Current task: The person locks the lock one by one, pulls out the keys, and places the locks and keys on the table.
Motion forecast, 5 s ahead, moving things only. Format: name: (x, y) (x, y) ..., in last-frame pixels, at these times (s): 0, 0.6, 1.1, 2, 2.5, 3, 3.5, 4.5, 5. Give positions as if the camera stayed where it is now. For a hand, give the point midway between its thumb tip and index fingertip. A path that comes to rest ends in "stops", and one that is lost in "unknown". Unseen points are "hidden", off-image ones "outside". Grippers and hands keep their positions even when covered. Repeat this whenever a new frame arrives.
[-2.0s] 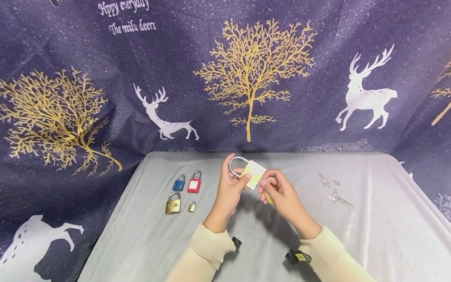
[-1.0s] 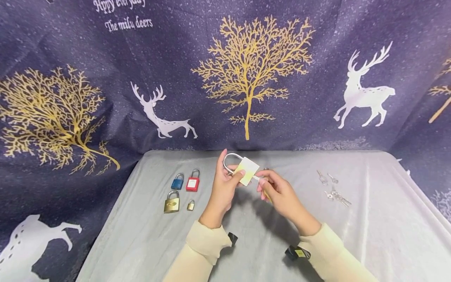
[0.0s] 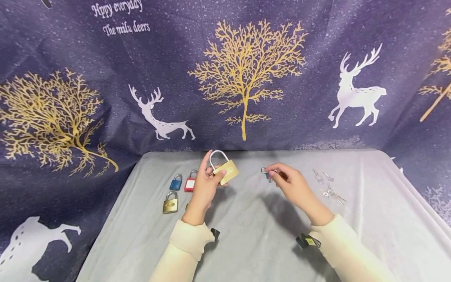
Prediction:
large brass padlock: (225, 170) (198, 166) (173, 171) (152, 185) (155, 187) (157, 188) (157, 188) (156, 188) (161, 190)
key with yellow tag: (271, 172) (293, 168) (316, 169) (339, 173) (343, 172) (342, 179) stops
left hand: (217, 161) (189, 158) (165, 164) (144, 179) (148, 180) (148, 183) (148, 184) (144, 185) (160, 177)
right hand: (267, 172) (290, 167) (315, 168) (338, 169) (343, 170) (341, 174) (325, 166) (267, 172) (265, 175)

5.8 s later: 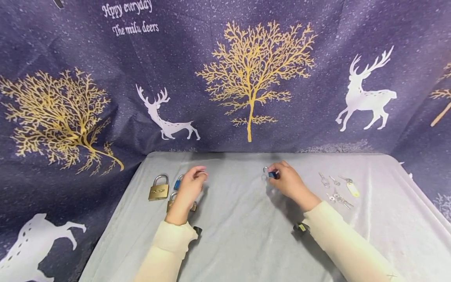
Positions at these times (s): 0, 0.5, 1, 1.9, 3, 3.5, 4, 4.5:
small blue padlock: (271, 174) (266, 177) (258, 185) (257, 179) (257, 181) (256, 180) (257, 175) (256, 175)
small silver key: (266, 179) (265, 183) (265, 189) hidden hidden hidden (259, 183) (263, 179)
left hand: (205, 172) (233, 172) (250, 176) (251, 177) (252, 178) (253, 178) (257, 176) (255, 174)
right hand: (269, 176) (264, 181) (255, 188) (258, 181) (258, 182) (258, 182) (260, 177) (263, 178)

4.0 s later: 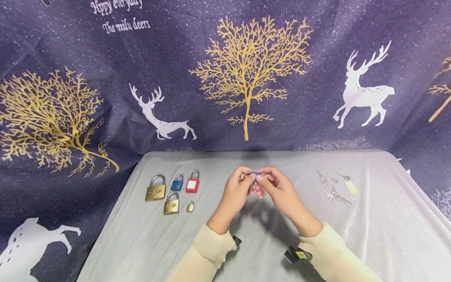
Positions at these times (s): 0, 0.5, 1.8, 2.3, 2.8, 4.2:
small blue padlock: (254, 174) (253, 174) (251, 173) (247, 169) (238, 166) (183, 185)
small silver key: (256, 182) (260, 178) (260, 176) (260, 173) (267, 169) (303, 188)
left hand: (254, 176) (251, 173) (249, 172) (245, 169) (236, 166) (180, 183)
right hand: (257, 176) (260, 177) (260, 176) (260, 174) (268, 169) (304, 189)

